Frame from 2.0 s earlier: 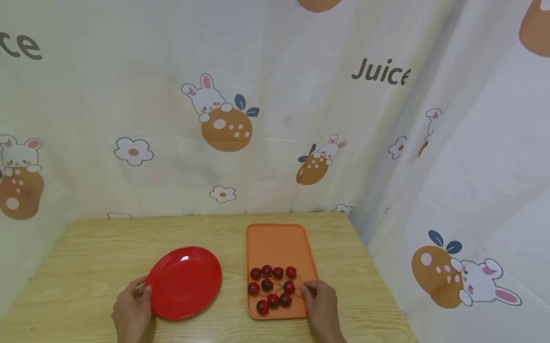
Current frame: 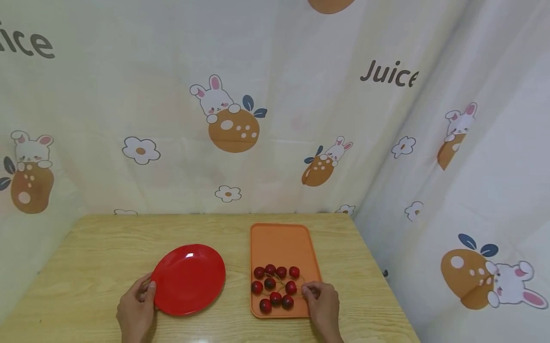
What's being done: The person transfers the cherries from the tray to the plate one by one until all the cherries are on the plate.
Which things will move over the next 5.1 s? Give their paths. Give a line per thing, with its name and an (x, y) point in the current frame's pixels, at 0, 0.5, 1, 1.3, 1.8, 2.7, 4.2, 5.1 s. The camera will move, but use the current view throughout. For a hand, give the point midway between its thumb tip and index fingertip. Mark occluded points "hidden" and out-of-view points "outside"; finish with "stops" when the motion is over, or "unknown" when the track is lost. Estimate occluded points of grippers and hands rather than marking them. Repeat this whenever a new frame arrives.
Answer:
pair of red cherries joined by stems: (290, 294) (291, 294) (292, 290) (294, 289) (292, 287) (284, 283) (272, 276) (261, 266)
right hand: (311, 283) (313, 282) (316, 280) (318, 278) (316, 277) (307, 273) (295, 266) (284, 258)

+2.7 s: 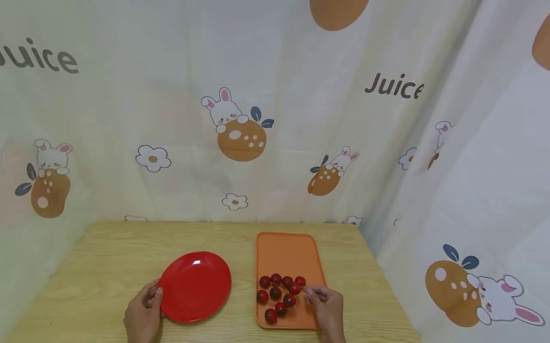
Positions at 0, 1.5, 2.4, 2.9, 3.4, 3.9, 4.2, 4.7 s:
pair of red cherries joined by stems: (292, 294) (280, 287) (269, 277) (265, 276) (261, 275) (254, 275) (248, 275) (241, 273)
right hand: (315, 284) (303, 277) (292, 269) (288, 266) (284, 265) (278, 265) (272, 264) (264, 262)

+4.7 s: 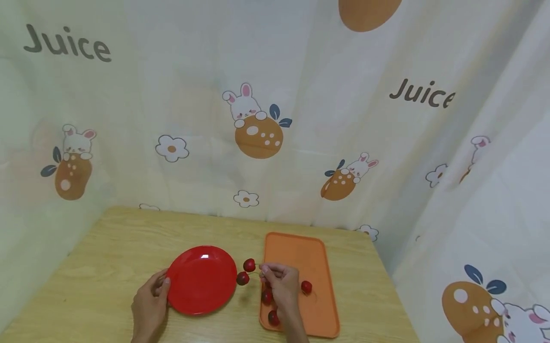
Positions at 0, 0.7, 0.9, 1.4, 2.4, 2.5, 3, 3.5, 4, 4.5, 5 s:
pair of red cherries joined by stems: (247, 272) (231, 273) (227, 274) (222, 275) (209, 277) (208, 276) (202, 277) (195, 278) (191, 281) (188, 282) (184, 284)
right hand: (271, 263) (257, 263) (253, 265) (248, 265) (235, 266) (235, 266) (229, 266) (221, 266) (218, 267) (213, 268) (211, 269)

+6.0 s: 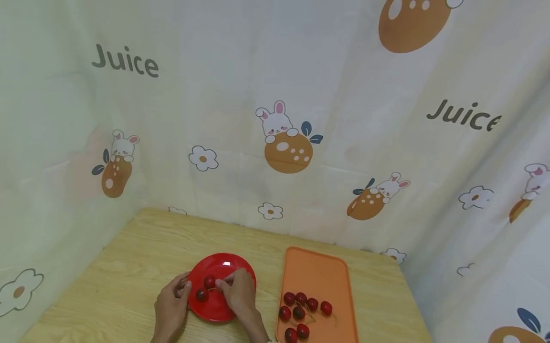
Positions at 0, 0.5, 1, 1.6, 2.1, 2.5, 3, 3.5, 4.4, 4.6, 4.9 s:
right hand: (230, 278) (237, 276) (252, 275) (270, 276) (287, 278) (302, 280) (319, 286) (326, 295) (326, 315) stops

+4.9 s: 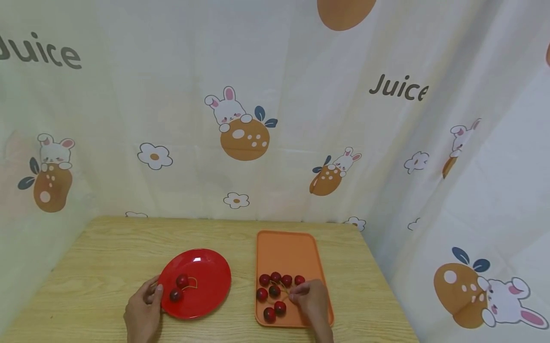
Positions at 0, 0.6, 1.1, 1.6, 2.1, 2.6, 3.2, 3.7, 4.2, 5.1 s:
pair of red cherries joined by stems: (278, 300) (276, 299) (278, 300) (280, 299) (281, 295) (281, 293) (278, 289) (277, 287) (275, 286) (268, 284)
right hand: (300, 290) (299, 286) (299, 284) (300, 281) (301, 278) (302, 277) (302, 277) (301, 276) (300, 276) (293, 274)

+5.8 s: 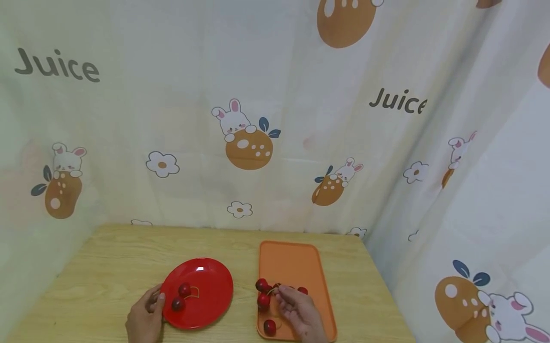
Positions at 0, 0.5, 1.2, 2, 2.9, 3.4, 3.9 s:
pair of red cherries joined by stems: (263, 293) (258, 293) (251, 292) (243, 293) (234, 294) (230, 295) (225, 296)
right hand: (288, 281) (283, 281) (277, 279) (269, 281) (260, 282) (257, 282) (251, 283)

